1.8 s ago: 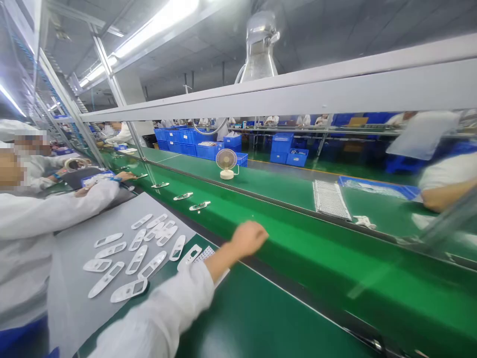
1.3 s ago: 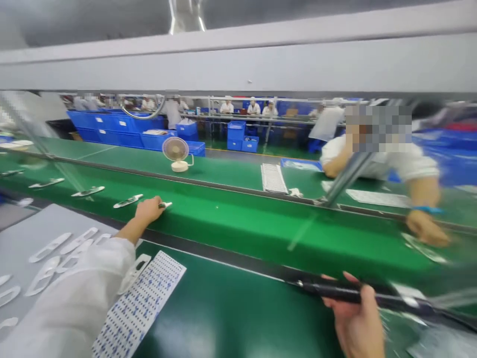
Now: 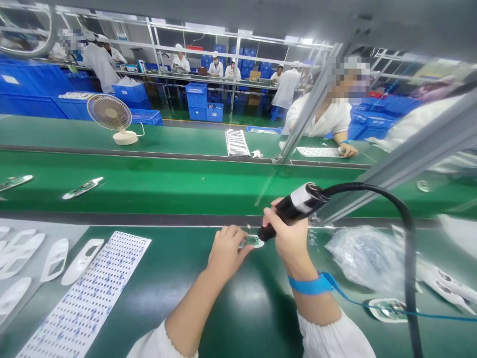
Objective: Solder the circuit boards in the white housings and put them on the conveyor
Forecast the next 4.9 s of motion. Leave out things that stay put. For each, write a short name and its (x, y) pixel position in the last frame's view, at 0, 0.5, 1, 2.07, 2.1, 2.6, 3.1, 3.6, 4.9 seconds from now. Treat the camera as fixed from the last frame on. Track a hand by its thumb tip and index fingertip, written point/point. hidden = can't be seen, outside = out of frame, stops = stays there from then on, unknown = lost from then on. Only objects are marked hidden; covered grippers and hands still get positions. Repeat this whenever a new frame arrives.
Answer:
black corded electric screwdriver: (291, 210) (285, 205) (298, 203) (349, 203) (349, 203) (351, 202) (356, 203) (369, 202) (288, 204)
white housing with circuit board: (251, 242) (257, 241) (267, 245) (312, 187) stops
white housing with circuit board: (83, 188) (83, 188) (83, 188) (83, 188) (83, 188) (83, 188) (83, 188) (163, 188) (251, 246)
left hand: (250, 246)/(248, 237) (250, 242)/(247, 237) (249, 243)/(246, 238) (292, 239)/(295, 239) (291, 237)/(293, 240) (290, 237)/(294, 239) (278, 231)/(278, 223) (170, 183)/(168, 186) (255, 248)/(252, 244)
right hand: (266, 207)/(272, 205) (258, 207)/(268, 212) (278, 200)/(280, 195) (325, 195)/(328, 196) (324, 195)/(327, 196) (326, 194)/(328, 196) (333, 194)/(335, 196) (340, 194)/(342, 196) (262, 211)/(269, 209)

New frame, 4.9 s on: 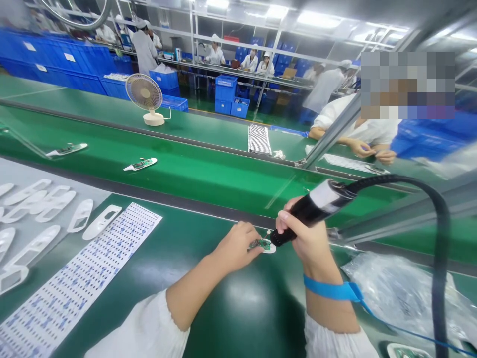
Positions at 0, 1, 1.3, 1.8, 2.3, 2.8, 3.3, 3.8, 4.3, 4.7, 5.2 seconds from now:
black corded electric screwdriver: (312, 210) (378, 215) (375, 217) (393, 224) (404, 226) (402, 225) (392, 223) (388, 222) (388, 223) (365, 217) (333, 212)
white housing with circuit board: (261, 245) (277, 241) (262, 181) (325, 196) stops
white housing with circuit board: (141, 164) (141, 164) (141, 164) (141, 164) (141, 164) (141, 164) (141, 164) (141, 164) (234, 181) (286, 246) (275, 242)
left hand: (262, 248)/(259, 244) (261, 239)/(264, 237) (257, 182)/(255, 181) (300, 256)/(301, 248) (295, 248)/(294, 252) (296, 246)/(294, 249) (296, 249)/(290, 250) (298, 253)/(292, 254) (226, 181)/(221, 177) (262, 251)/(265, 240) (264, 252)/(265, 242)
right hand: (280, 211)/(288, 211) (340, 209)/(342, 204) (342, 208)/(349, 209) (358, 214)/(362, 212) (375, 218)/(373, 216) (373, 219)/(372, 216) (363, 218)/(363, 216) (362, 218)/(359, 216) (362, 214)/(361, 214) (331, 214)/(335, 212) (301, 212)/(306, 210)

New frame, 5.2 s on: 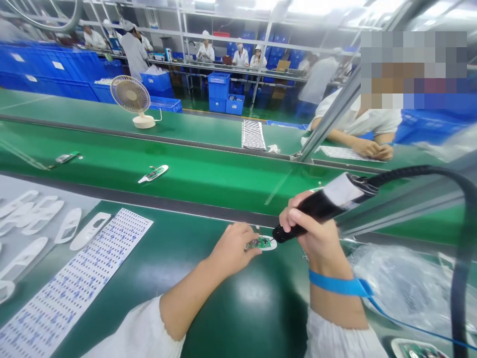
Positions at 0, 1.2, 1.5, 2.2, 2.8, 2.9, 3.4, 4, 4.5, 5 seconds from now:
black corded electric screwdriver: (323, 207) (319, 208) (376, 210) (379, 211) (377, 212) (375, 213) (343, 212) (344, 212) (338, 211) (317, 211)
white housing with circuit board: (261, 243) (263, 245) (282, 209) (306, 190) stops
white housing with circuit board: (154, 174) (154, 174) (154, 174) (217, 177) (263, 187) (278, 222) (263, 257) (263, 255) (259, 254) (257, 253)
left hand: (260, 251)/(260, 240) (259, 252)/(259, 242) (259, 214)/(261, 206) (201, 170)/(193, 171) (229, 194)/(224, 183) (245, 226)/(243, 210) (264, 245)/(264, 249) (262, 245)/(261, 252) (262, 261)/(257, 250) (261, 260)/(255, 252)
right hand: (290, 209)/(296, 206) (284, 215)/(294, 209) (342, 200)/(348, 201) (342, 198)/(346, 200) (350, 200)/(350, 204) (352, 203)/(349, 205) (333, 210)/(326, 208) (334, 210)/(325, 209) (318, 214)/(316, 211) (292, 220)/(293, 214)

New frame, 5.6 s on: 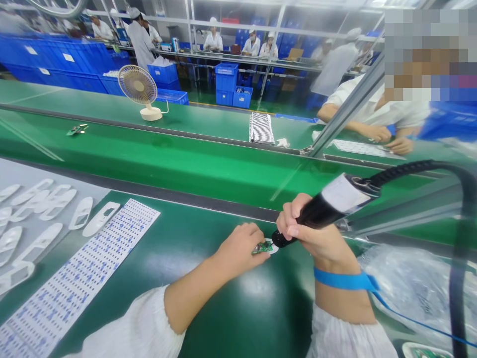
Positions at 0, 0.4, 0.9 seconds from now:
black corded electric screwdriver: (325, 209) (355, 209) (403, 215)
white housing with circuit board: (263, 247) (263, 247) (245, 168)
left hand: (266, 256)/(261, 246) (266, 258)/(261, 250) (250, 169)/(244, 167)
right hand: (286, 229)/(296, 217) (338, 219)/(328, 203) (358, 203)/(365, 203)

